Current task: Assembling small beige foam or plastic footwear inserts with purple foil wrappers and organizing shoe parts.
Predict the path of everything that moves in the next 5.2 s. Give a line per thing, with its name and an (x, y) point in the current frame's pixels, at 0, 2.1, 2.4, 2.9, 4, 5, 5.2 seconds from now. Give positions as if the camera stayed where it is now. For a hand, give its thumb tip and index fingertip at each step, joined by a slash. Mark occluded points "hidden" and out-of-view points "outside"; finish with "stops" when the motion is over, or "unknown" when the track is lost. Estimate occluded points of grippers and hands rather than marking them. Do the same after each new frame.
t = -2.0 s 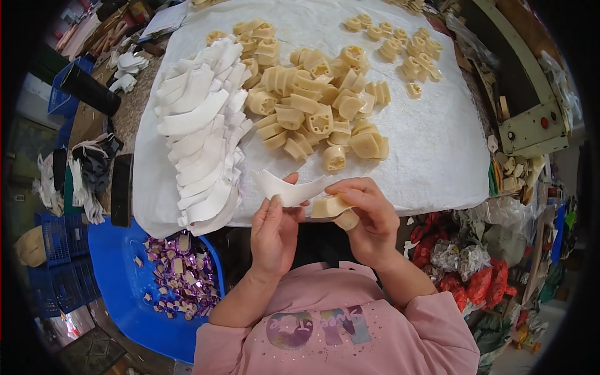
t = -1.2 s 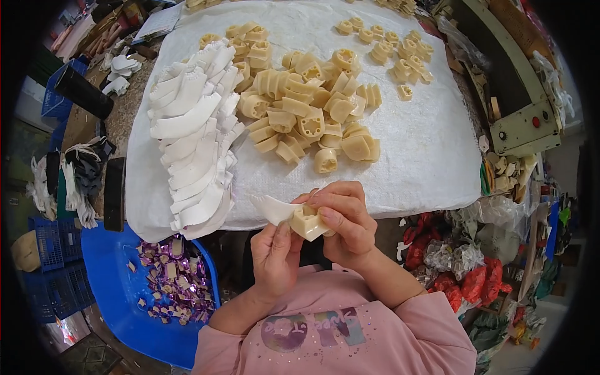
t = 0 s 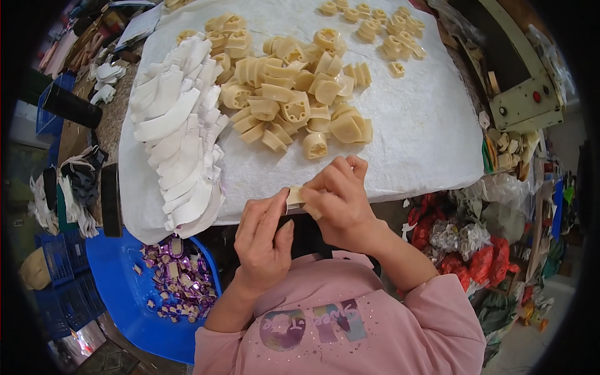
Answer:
white-backed purple foil strip: (287, 202) (293, 221) (296, 224) (306, 204) (290, 205) (286, 213) (283, 198)
beige plastic heel block: (296, 196) (305, 211) (309, 224) (305, 212) (303, 200) (296, 221) (290, 212)
left hand: (281, 212)/(287, 194) (300, 220)/(300, 221) (293, 227)/(288, 232) (299, 217)/(291, 214) (302, 230)/(295, 209) (283, 222)/(282, 178) (272, 206)/(276, 176)
right hand: (315, 205)/(307, 200) (324, 210)/(306, 207) (319, 214)/(301, 188) (315, 196)/(299, 169) (309, 212)/(300, 165) (291, 212)/(276, 207) (299, 205)/(277, 189)

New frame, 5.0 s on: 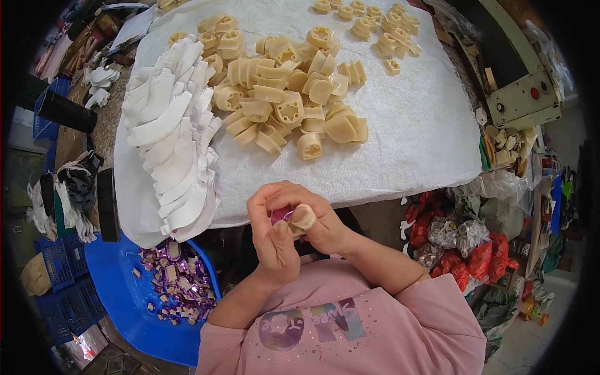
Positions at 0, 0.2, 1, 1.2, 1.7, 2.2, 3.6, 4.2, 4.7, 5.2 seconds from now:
white-backed purple foil strip: (281, 216) (278, 200) (283, 216) (273, 202) (276, 196) (288, 213) (278, 199) (259, 210) (159, 266) hidden
beige plastic heel block: (292, 223) (285, 214) (290, 219) (287, 209) (279, 202) (291, 216) (282, 210) (260, 213) (160, 270) hidden
left hand: (278, 225)/(277, 180) (267, 208)/(271, 178) (299, 231)/(282, 183) (290, 223)/(266, 169) (314, 236)/(268, 170) (283, 223)/(282, 192) (301, 206)/(269, 203) (273, 220)/(262, 212) (167, 269)/(158, 267) (189, 230)/(175, 210)
right hand: (286, 214)/(272, 209) (294, 207)/(272, 191) (292, 208)/(280, 198) (296, 195)/(273, 187) (283, 213)/(288, 194) (295, 192)/(297, 198) (295, 196)/(279, 187) (265, 217)/(262, 196) (228, 196)/(210, 180) (205, 217)/(198, 212)

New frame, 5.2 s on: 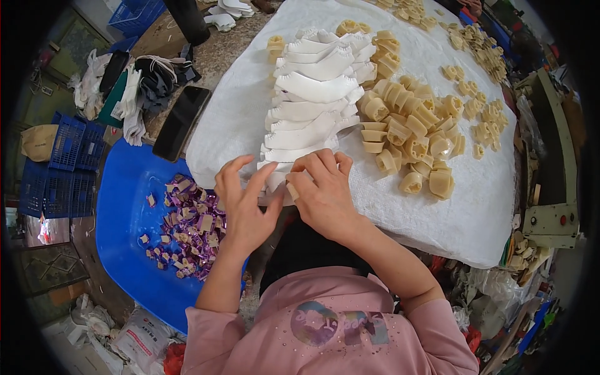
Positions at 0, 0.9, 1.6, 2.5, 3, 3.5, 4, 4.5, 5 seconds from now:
white-backed purple foil strip: (277, 180) (374, 189) (368, 185) (365, 190) (371, 200) (364, 204) (370, 201) (375, 206) (379, 226)
beige plastic heel block: (411, 184) (411, 184) (410, 183) (411, 213) (395, 223) (388, 219) (387, 207) (385, 207) (389, 238)
left hand: (268, 195)/(270, 170) (359, 193)/(380, 198) (354, 180)/(371, 173) (352, 184)/(363, 176) (370, 203)/(383, 195) (372, 207)/(384, 198) (365, 203)/(371, 196) (371, 215)/(382, 199) (386, 226)/(379, 224)
right hand: (296, 192)/(294, 183) (368, 220)/(376, 200) (399, 194)/(409, 173) (406, 224)/(412, 204) (392, 221)/(408, 215) (390, 219)/(401, 209) (392, 224)/(397, 216) (385, 224)/(389, 218) (383, 238)/(387, 232)

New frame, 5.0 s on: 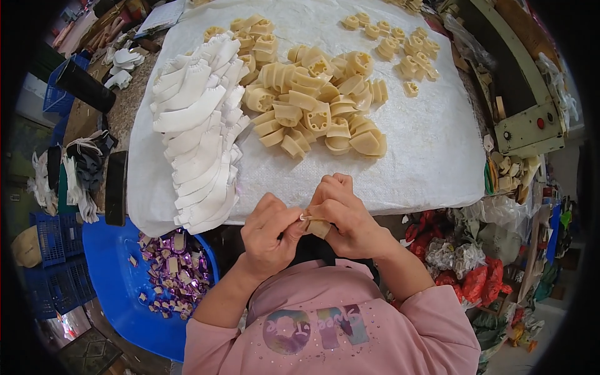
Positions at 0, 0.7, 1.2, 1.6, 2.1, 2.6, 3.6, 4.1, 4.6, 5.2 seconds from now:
white-backed purple foil strip: (304, 217) (297, 183) (320, 209) (316, 206) (307, 224) (305, 212) (300, 215) (309, 210) (308, 209) (291, 193)
beige plastic heel block: (317, 227) (282, 204) (315, 218) (314, 212) (316, 223) (318, 213) (316, 213) (317, 226) (308, 219) (294, 203)
left hand: (309, 217)/(302, 216) (278, 215)/(277, 216) (307, 228)/(308, 226) (303, 221)/(305, 221) (309, 229)/(305, 232) (311, 215)/(305, 206) (302, 222)/(307, 181) (292, 220)/(304, 176) (295, 206)/(296, 179) (248, 194)/(289, 164)
right hand: (319, 226)/(313, 222) (317, 223)/(317, 205) (344, 215)/(328, 210) (330, 212)/(316, 200) (317, 221)/(304, 189) (320, 211)/(314, 201) (317, 225)/(319, 185) (312, 211)/(302, 197) (306, 221)/(290, 200) (320, 201)/(303, 176)

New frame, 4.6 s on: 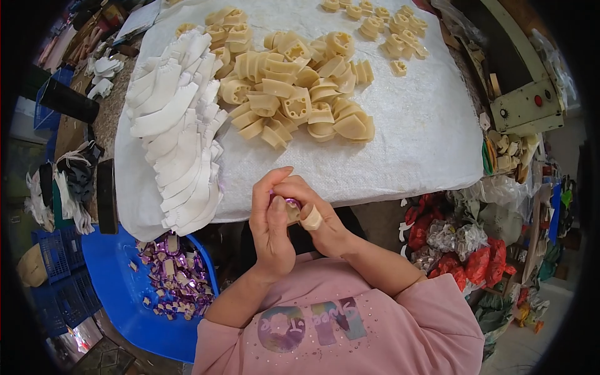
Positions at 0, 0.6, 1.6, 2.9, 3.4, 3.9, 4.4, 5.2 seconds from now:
white-backed purple foil strip: (291, 202) (271, 186) (291, 209) (284, 194) (162, 263) hidden hidden hidden
beige plastic heel block: (292, 213) (275, 197) (294, 207) (286, 202) (162, 267) hidden hidden hidden
left hand: (275, 200)/(276, 171) (226, 192)/(268, 156) (301, 211)/(286, 187) (300, 200)/(274, 192) (169, 261)/(150, 260) (171, 209)/(150, 196) (184, 185)/(148, 167) (168, 179)/(164, 177)
right hand: (290, 215)/(271, 194) (302, 193)/(283, 167) (299, 192)/(294, 190) (291, 194)/(283, 180) (237, 170)/(225, 150) (206, 163)/(186, 152) (174, 178)/(172, 176) (197, 168)/(179, 170)

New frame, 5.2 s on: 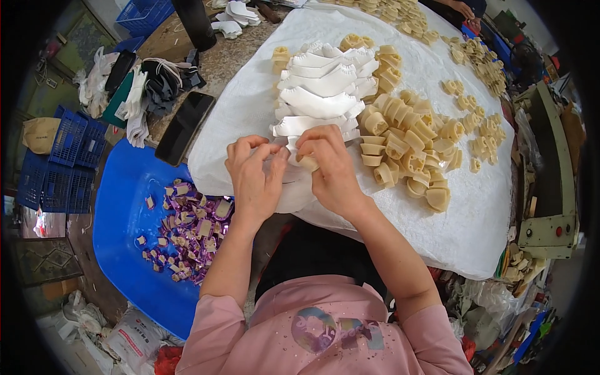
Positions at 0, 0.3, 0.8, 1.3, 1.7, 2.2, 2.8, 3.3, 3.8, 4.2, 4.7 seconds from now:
white-backed purple foil strip: (292, 148) (292, 146) (404, 190) (359, 207) (353, 202) (409, 239) (379, 205) (374, 208) (367, 214) (370, 215) (373, 220)
beige plastic heel block: hidden hidden hidden hidden (445, 203) (457, 190) (462, 210) (398, 233) (389, 232) (390, 226) (383, 221)
nested stack of beige heel blocks: (438, 193) (438, 193) (441, 192) (444, 191) (446, 189) (458, 179) (464, 179) stops
beige plastic heel block: (422, 184) (422, 184) (422, 184) (422, 184) (422, 184) (417, 200) (418, 190) stops
left hand: (281, 154)/(273, 148) (278, 147)/(275, 148) (268, 151)/(258, 132) (362, 205)/(369, 201) (353, 197)/(363, 195) (415, 245)/(424, 242) (379, 200)/(389, 203) (374, 211)/(389, 207) (371, 218)/(385, 210) (376, 222)/(384, 208) (373, 223)/(376, 213)
right hand: (314, 162)/(305, 154) (313, 166)/(305, 158) (413, 188)/(423, 180) (424, 203)/(440, 186) (443, 207)/(454, 194) (454, 192)/(459, 180) (458, 218)/(464, 202) (396, 230)/(413, 227) (391, 230)/(409, 224) (389, 229)/(406, 223) (387, 239)/(391, 236)

